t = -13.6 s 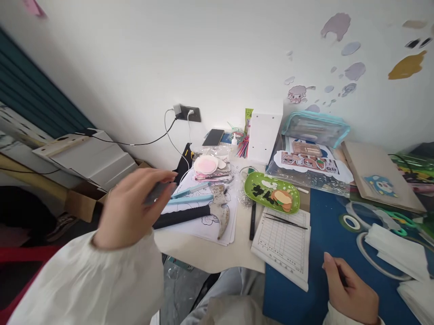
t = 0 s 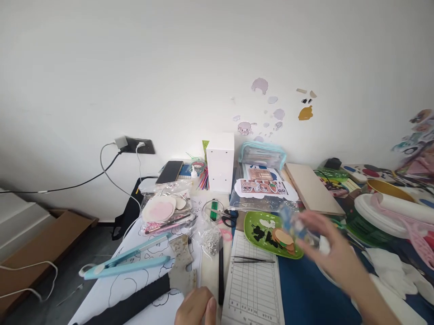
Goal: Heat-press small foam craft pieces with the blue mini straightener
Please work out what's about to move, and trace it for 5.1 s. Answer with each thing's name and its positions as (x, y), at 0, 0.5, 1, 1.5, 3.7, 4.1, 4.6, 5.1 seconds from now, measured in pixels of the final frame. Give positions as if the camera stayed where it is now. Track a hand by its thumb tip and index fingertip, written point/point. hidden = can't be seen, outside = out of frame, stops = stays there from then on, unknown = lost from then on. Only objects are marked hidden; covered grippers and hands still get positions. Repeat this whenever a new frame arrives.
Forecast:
blue cartoon character piece in clear wrap: (293, 224) (239, 289) stops
short black stick tool: hidden hidden hidden hidden (310, 275) (308, 277) (303, 275) (298, 272)
right hand: (299, 236)/(302, 214) (251, 312)/(238, 273) unknown

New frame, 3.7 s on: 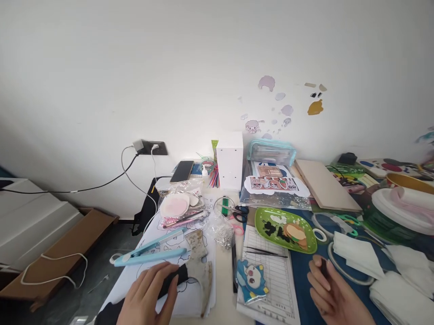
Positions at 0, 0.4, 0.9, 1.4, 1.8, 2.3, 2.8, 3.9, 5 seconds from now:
small clear shiny craft piece: hidden hidden hidden (236, 202) (286, 255) (267, 264) (319, 273) (304, 281) (305, 285)
short black stick tool: (324, 268) (321, 271) (317, 268) (311, 265) (307, 262) (285, 284) (350, 289) (336, 297) (336, 301)
left hand: (173, 281)/(176, 268) (236, 200)/(234, 205) (234, 206)/(231, 200) (233, 197)/(232, 203) (284, 251)/(283, 258) (262, 251)/(277, 251) (252, 246)/(262, 245) (258, 218)/(261, 226) (246, 244)/(252, 247)

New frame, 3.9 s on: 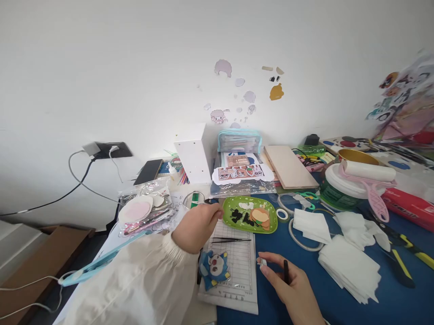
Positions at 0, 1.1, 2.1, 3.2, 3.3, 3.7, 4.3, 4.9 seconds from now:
blue cartoon character piece in clear wrap: (215, 267) (215, 267) (215, 267) (218, 269) (216, 271) (202, 273) (222, 271) (222, 272)
small clear shiny craft piece: (261, 262) (261, 266) (266, 268) (249, 263) (245, 263) (235, 262) (236, 260) (238, 259)
short black stick tool: (286, 271) (285, 275) (291, 278) (269, 269) (266, 269) (253, 271) (255, 272) (258, 272)
left hand: (218, 211)/(223, 218) (212, 238)/(219, 240) (218, 230)/(215, 240) (219, 287)/(219, 252) (217, 286)/(215, 250) (208, 285)/(202, 252) (225, 283)/(225, 256) (224, 281)/(227, 258)
right hand: (261, 263)/(257, 257) (259, 264)/(256, 260) (265, 267)/(262, 262) (247, 265)/(248, 264) (244, 266)/(248, 268) (234, 268)/(242, 272) (268, 257)/(277, 286) (242, 262)/(240, 258)

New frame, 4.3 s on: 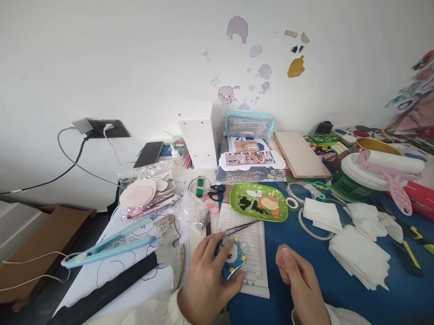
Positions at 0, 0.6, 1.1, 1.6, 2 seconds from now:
short black stick tool: (266, 258) (269, 259) (260, 248) (265, 236) (269, 225)
right hand: (281, 245)/(288, 272) (252, 249)/(249, 244) (248, 240)/(252, 256) (257, 231)/(263, 250) (264, 215)/(268, 236)

